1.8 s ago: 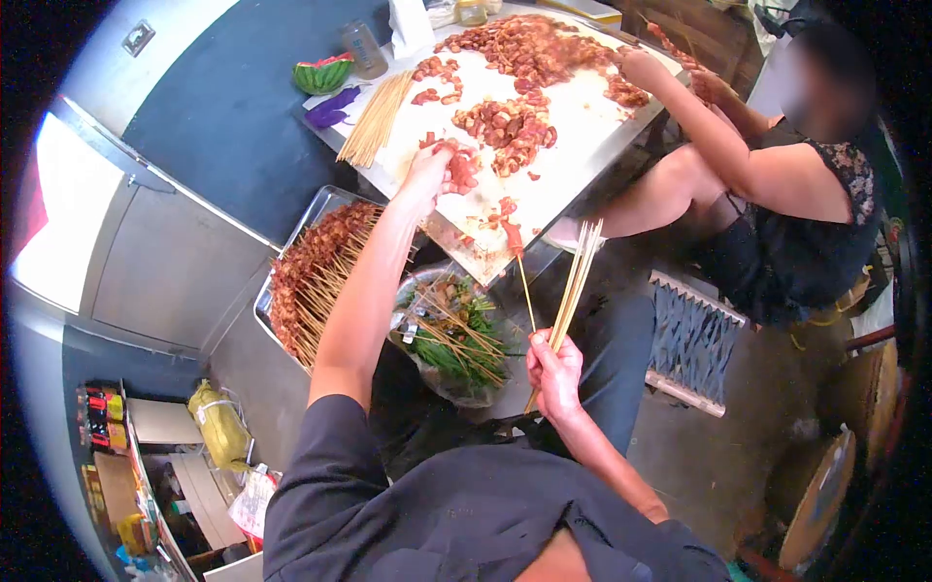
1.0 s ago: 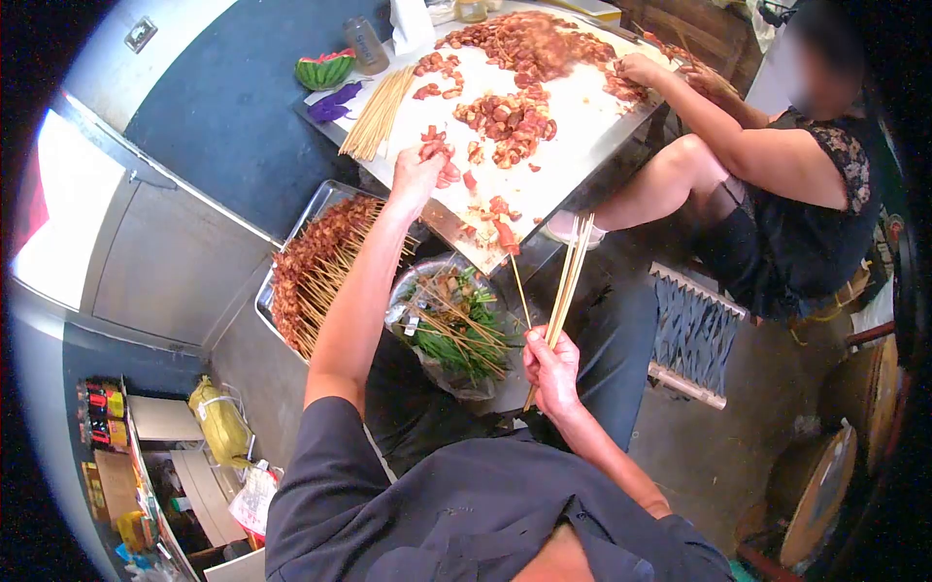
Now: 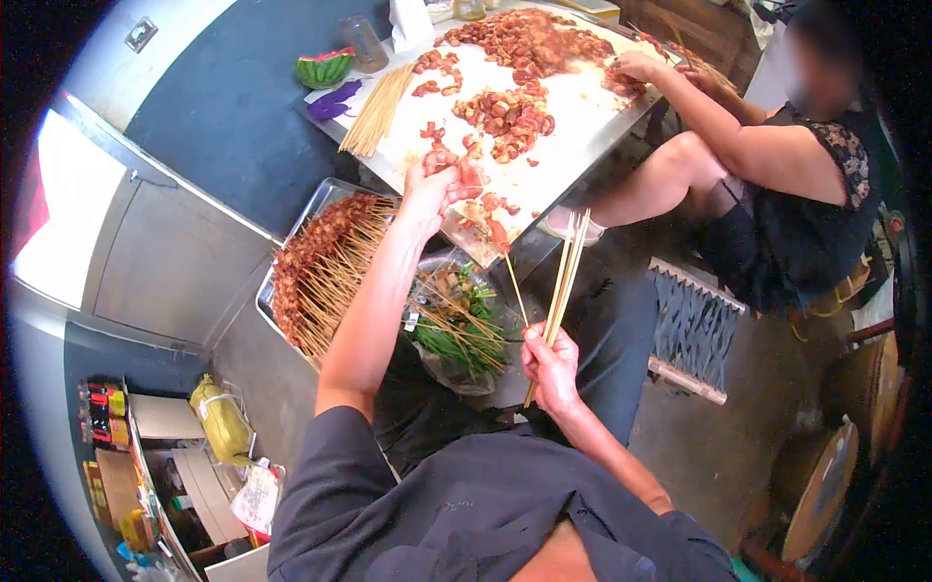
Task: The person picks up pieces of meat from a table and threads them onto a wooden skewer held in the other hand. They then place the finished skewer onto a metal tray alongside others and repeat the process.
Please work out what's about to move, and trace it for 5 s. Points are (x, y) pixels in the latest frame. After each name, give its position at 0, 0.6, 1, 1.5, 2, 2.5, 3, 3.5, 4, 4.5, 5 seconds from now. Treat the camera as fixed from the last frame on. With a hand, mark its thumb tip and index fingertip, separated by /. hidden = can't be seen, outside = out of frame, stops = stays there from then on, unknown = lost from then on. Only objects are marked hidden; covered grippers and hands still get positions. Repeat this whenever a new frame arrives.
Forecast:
bundle of bare wooden skewers: (561, 291) (548, 299) (548, 295) (548, 306) (540, 299) (515, 298) (469, 327) (474, 319) (517, 312) (523, 316) (534, 314)
wooden skewer loaded with meat: (510, 266) (497, 274) (497, 275) (497, 281) (480, 275) (457, 276) (291, 275) hidden hidden hidden hidden
single wooden skewer: hidden hidden hidden hidden hidden hidden hidden (455, 317) (489, 314) (495, 315) (499, 313)
piece of raw meat: (469, 175) (452, 173) (457, 179) (469, 206) (462, 212) (432, 219) hidden hidden hidden hidden hidden
piece of fatty raw meat: (472, 144) (472, 144) (472, 144) (472, 144) (472, 144) (472, 144) (472, 144) (472, 144) (473, 142) (478, 146) (467, 164)
left hand: (458, 167)/(456, 160) (443, 166)/(435, 163) (449, 170)/(441, 170) (457, 200)/(448, 199) (444, 179)/(453, 212) (426, 208)/(436, 240) (281, 227)/(286, 231) (340, 189)/(345, 187) (478, 152)/(468, 149) (478, 160)/(476, 147) (458, 162)/(466, 153)
right hand: (532, 331)/(531, 336) (523, 340)/(522, 343) (524, 339)/(523, 342) (521, 345)/(522, 350) (513, 341)/(515, 345) (491, 338)/(492, 342) (477, 370)/(471, 366) (480, 364)/(473, 361) (506, 359)/(507, 358) (506, 363)/(513, 363) (516, 358)/(519, 359)

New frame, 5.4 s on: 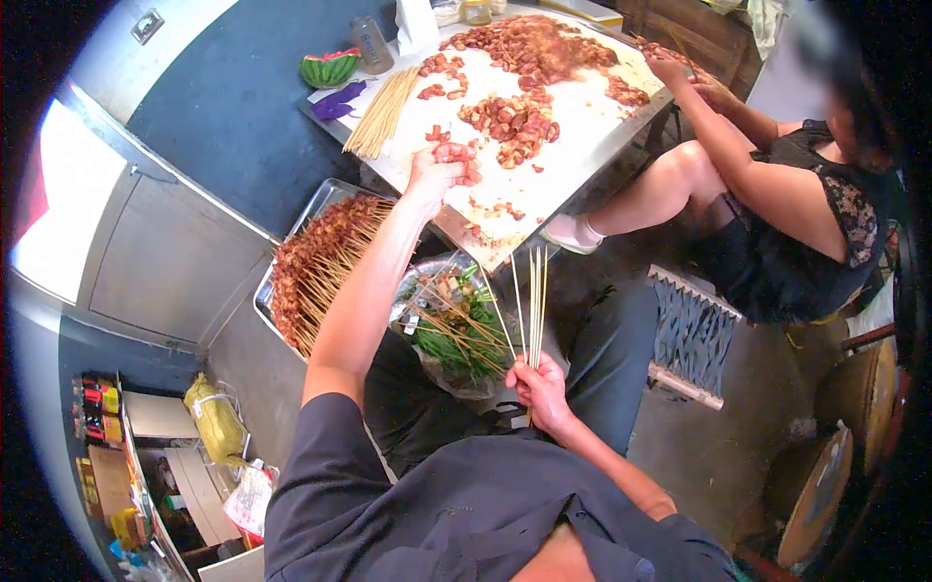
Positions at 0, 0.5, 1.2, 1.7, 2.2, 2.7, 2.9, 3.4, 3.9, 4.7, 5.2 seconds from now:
bundle of bare wooden skewers: (536, 320) (534, 320) (542, 315) (541, 312) (540, 309) (542, 310) (540, 310) (538, 304) (555, 289) (567, 300) (555, 305)
single wooden skewer: (498, 317) (499, 317) (505, 311) (504, 302) (502, 294) (504, 294) (503, 295) (505, 294) (519, 280) (526, 278) (513, 287)
piece of raw red meat: hidden (447, 150) (452, 178) (485, 226) (486, 239) (492, 239) (492, 239) (505, 263) (508, 231) (520, 250) (505, 260)
piece of fatty raw meat: (467, 169) (476, 152) (476, 152) (476, 152) (476, 152) (476, 152) (476, 152) (476, 152) (476, 152) (486, 177) (483, 193)
left hand: (466, 163)/(471, 155) (442, 145)/(438, 145) (446, 177)/(446, 167) (479, 225)/(475, 216) (477, 231)/(475, 227) (481, 226)/(476, 214) (483, 232)/(475, 222) (495, 244)/(488, 245) (500, 226)/(497, 218) (478, 166)/(483, 163) (474, 186)/(473, 179)

